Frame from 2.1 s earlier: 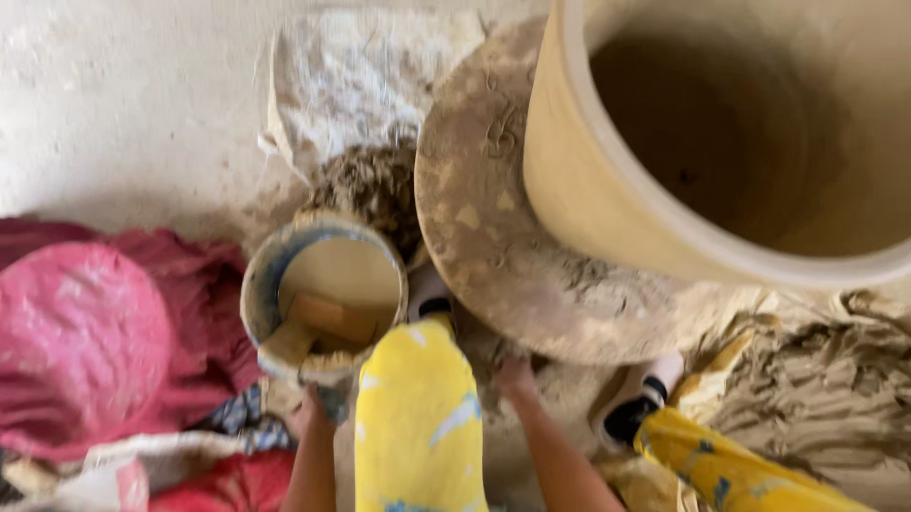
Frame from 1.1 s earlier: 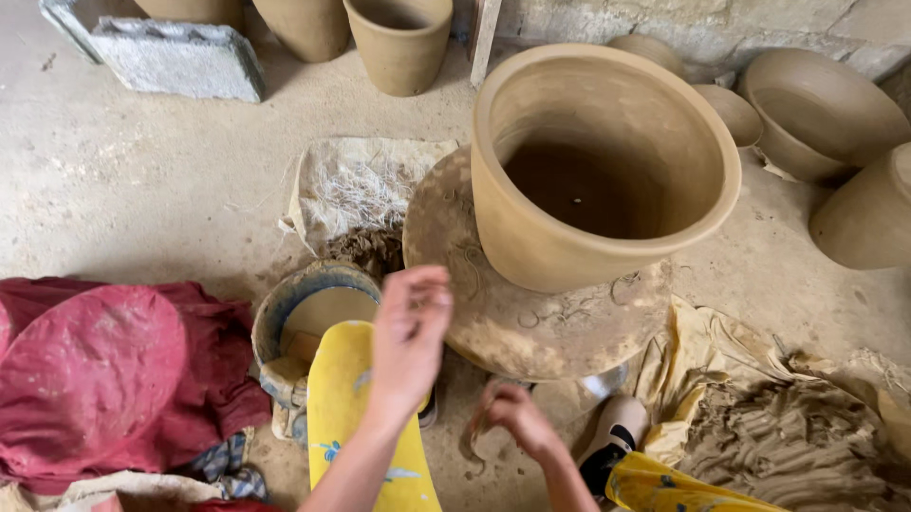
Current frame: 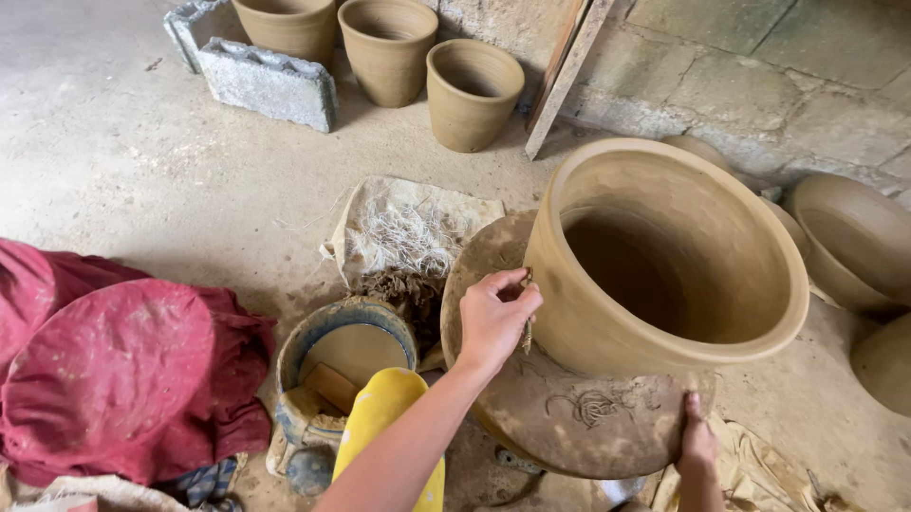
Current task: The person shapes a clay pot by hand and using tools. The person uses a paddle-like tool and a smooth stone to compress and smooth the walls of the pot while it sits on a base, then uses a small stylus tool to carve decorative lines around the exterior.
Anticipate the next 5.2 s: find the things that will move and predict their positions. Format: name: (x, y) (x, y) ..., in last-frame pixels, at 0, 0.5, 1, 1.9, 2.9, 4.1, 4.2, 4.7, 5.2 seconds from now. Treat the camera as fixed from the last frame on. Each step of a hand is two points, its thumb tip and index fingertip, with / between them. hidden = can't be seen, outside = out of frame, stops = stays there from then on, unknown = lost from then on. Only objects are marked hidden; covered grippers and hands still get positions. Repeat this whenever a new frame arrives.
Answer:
large clay pot: (658, 259) (652, 251) (643, 267) (640, 261) (647, 269) (644, 272) (645, 271) (643, 276) (627, 265)
round potter's wheel: (576, 356) (565, 344) (551, 350) (551, 353) (551, 353) (551, 353) (551, 353) (536, 346) (531, 339)
small carving stylus: (528, 306) (532, 292) (544, 301) (539, 295) (537, 299) (529, 312) (523, 325) (539, 333) (538, 340)
left hand: (534, 295)/(524, 274) (541, 297)/(536, 280) (551, 307)/(543, 291) (546, 301)/(539, 286) (542, 302)/(536, 287) (538, 323)/(529, 304) (530, 334)/(520, 314) (545, 342)/(536, 327) (546, 349)/(536, 333)
right hand: (691, 388)/(677, 391) (512, 488)/(510, 474) (838, 457)/(874, 447) (869, 479)/(857, 463) (861, 482)/(851, 467) (732, 435)/(766, 413) (693, 407)/(714, 393) (561, 459)/(547, 452) (818, 415)/(812, 408)

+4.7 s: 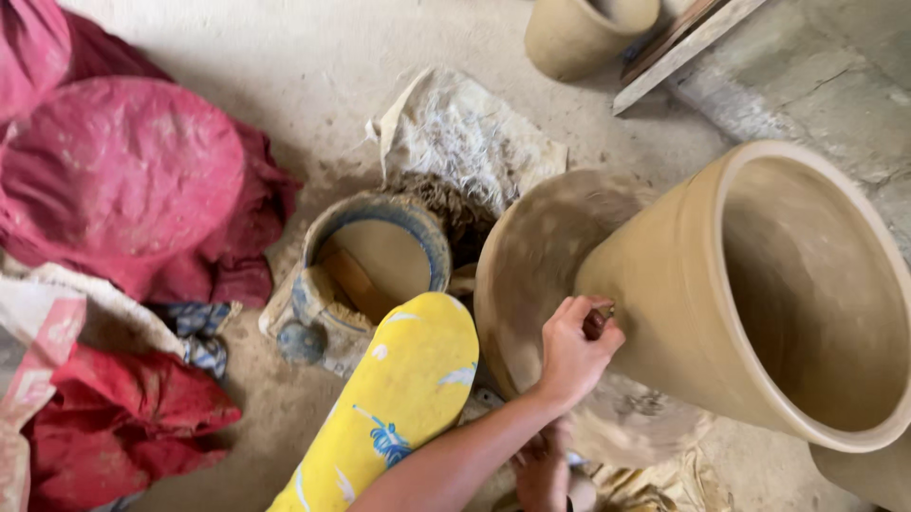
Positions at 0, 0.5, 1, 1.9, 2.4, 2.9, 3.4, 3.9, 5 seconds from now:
large clay pot: (752, 296) (733, 276) (736, 280) (725, 277) (729, 277) (731, 287) (731, 290) (728, 284) (788, 283)
round potter's wheel: (598, 324) (589, 313) (589, 313) (589, 313) (589, 313) (589, 313) (589, 313) (589, 313) (621, 328)
left hand: (611, 325)/(606, 305) (607, 331)/(601, 310) (609, 336)/(604, 315) (609, 335)/(605, 311) (619, 342)/(617, 316) (617, 338)/(615, 314) (613, 332)/(610, 310) (613, 335)/(609, 312) (616, 250)/(610, 243)
right hand: (555, 431)/(539, 416) (846, 497)/(837, 485) outside outside outside outside outside outside (570, 474)/(568, 470)

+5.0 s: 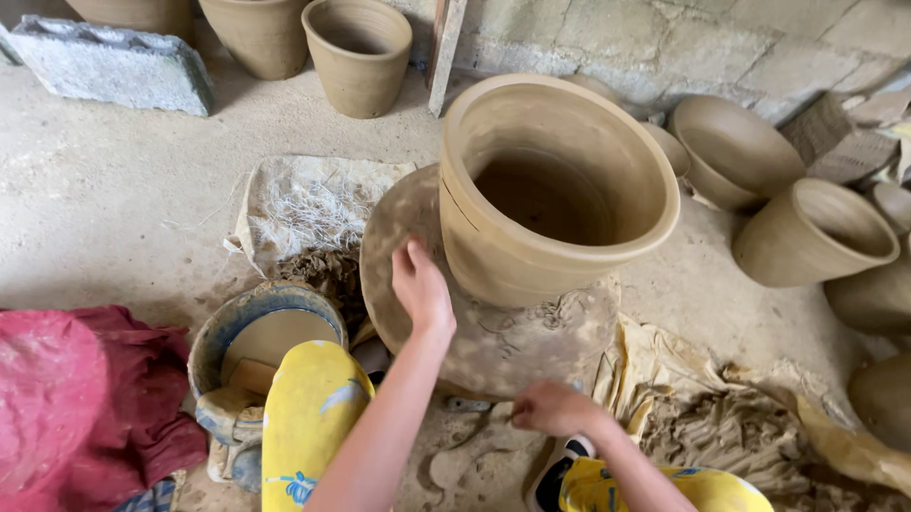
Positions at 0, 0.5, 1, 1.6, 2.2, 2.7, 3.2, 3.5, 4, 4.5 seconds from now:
large clay pot: (552, 188) (541, 202) (533, 205) (525, 196) (530, 193) (524, 199) (495, 186) (504, 184) (520, 185) (538, 194)
round potter's wheel: (491, 287) (482, 296) (486, 306) (481, 297) (488, 294) (481, 302) (478, 294) (484, 292) (496, 294) (515, 304)
bunch of clay shavings: (548, 310) (548, 310) (548, 310) (548, 310) (548, 310) (548, 310) (548, 310) (548, 310) (506, 323) (537, 332)
left hand: (415, 242)/(418, 238) (425, 222)/(429, 208) (418, 218)/(423, 209) (425, 279)/(425, 265) (422, 295)/(417, 281) (409, 315)/(410, 293) (413, 330)/(424, 292) (418, 296)/(419, 259) (427, 296)/(442, 282) (423, 279)/(421, 276)
right hand: (514, 423)/(516, 421) (477, 431)/(472, 431) (604, 363)/(578, 362) (551, 377)/(549, 391) (582, 323)/(608, 331) (659, 283)/(680, 281) (565, 329)/(576, 348) (553, 339)/(566, 362) (503, 397)/(505, 389) (595, 323)/(579, 303)

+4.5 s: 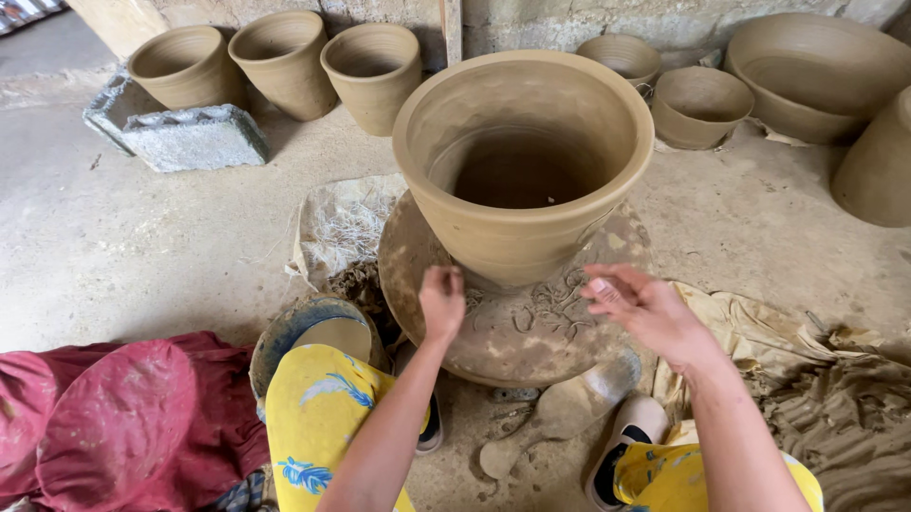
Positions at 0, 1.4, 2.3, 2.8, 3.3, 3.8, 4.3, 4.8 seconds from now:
large clay pot: (520, 168) (518, 169) (517, 167) (519, 170) (517, 176) (513, 175) stops
bunch of clay shavings: (541, 307) (478, 313) (459, 296) (466, 290) (467, 293) (461, 286) (442, 278) (444, 296)
left hand: (449, 273)/(449, 271) (438, 276)/(430, 267) (412, 264)/(410, 267) (445, 275)/(452, 279) (448, 280)/(454, 281) (450, 283)/(452, 285) (435, 279)/(436, 271) (450, 298)/(439, 286)
right hand: (596, 290)/(587, 273) (585, 351)/(608, 339) (515, 404)/(498, 376) (565, 336)/(554, 318) (571, 369)/(610, 347) (506, 408)/(519, 378) (498, 418)/(485, 396) (485, 407)/(486, 382)

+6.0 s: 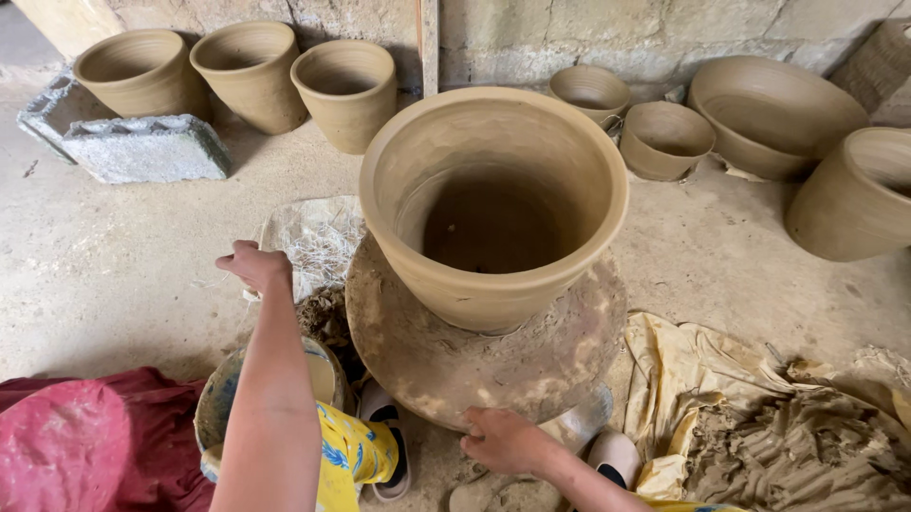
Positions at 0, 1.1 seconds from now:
left hand: (271, 264)/(257, 251) (281, 278)/(279, 284)
right hand: (465, 441)/(469, 419) (473, 437)/(487, 411)

